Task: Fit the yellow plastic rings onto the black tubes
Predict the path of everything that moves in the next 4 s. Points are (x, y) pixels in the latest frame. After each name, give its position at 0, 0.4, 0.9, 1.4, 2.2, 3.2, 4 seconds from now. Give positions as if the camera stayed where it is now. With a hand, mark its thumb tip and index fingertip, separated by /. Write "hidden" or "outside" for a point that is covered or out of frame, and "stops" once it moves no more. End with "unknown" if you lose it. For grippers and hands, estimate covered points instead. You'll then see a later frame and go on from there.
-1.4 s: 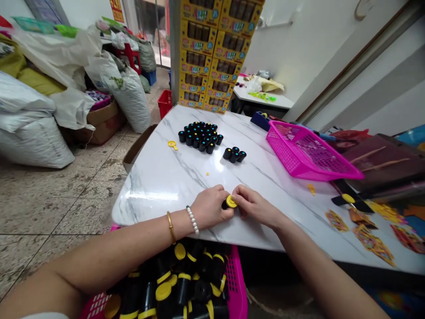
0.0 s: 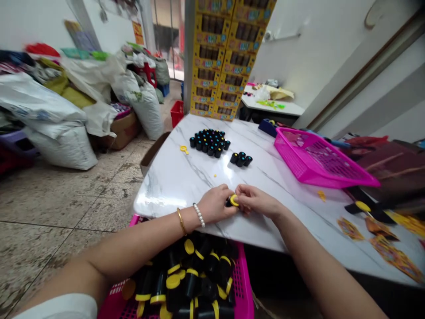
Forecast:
black tube with blue center: (229, 201) (231, 212) (225, 212) hidden hidden hidden hidden
yellow plastic ring: (234, 200) (238, 210) (231, 209) hidden hidden hidden hidden
yellow plastic ring: (183, 149) (183, 149) (183, 149) (183, 149) (217, 173) (251, 184) (240, 186)
black tube with yellow center: (234, 159) (234, 159) (234, 159) (234, 159) (234, 159) (235, 186) (235, 186)
left hand: (238, 210)/(236, 205) (238, 219)/(231, 208) (231, 222)/(228, 211) (154, 267)/(172, 240) (216, 170)/(214, 176) (236, 190)/(236, 183) (244, 193)/(241, 192)
right hand: (235, 200)/(240, 200) (236, 197)/(243, 206) (233, 201)/(235, 202) (237, 202)/(237, 202) (236, 185)/(235, 180) (253, 177)/(255, 181) (239, 178)/(244, 184)

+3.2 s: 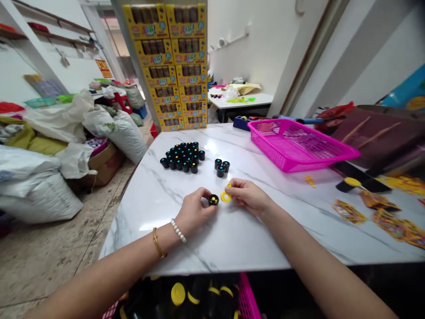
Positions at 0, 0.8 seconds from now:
yellow plastic ring: (226, 196) (214, 200)
left hand: (214, 205)/(213, 197) (221, 208)/(219, 207)
right hand: (224, 188)/(230, 190) (210, 193)/(219, 196)

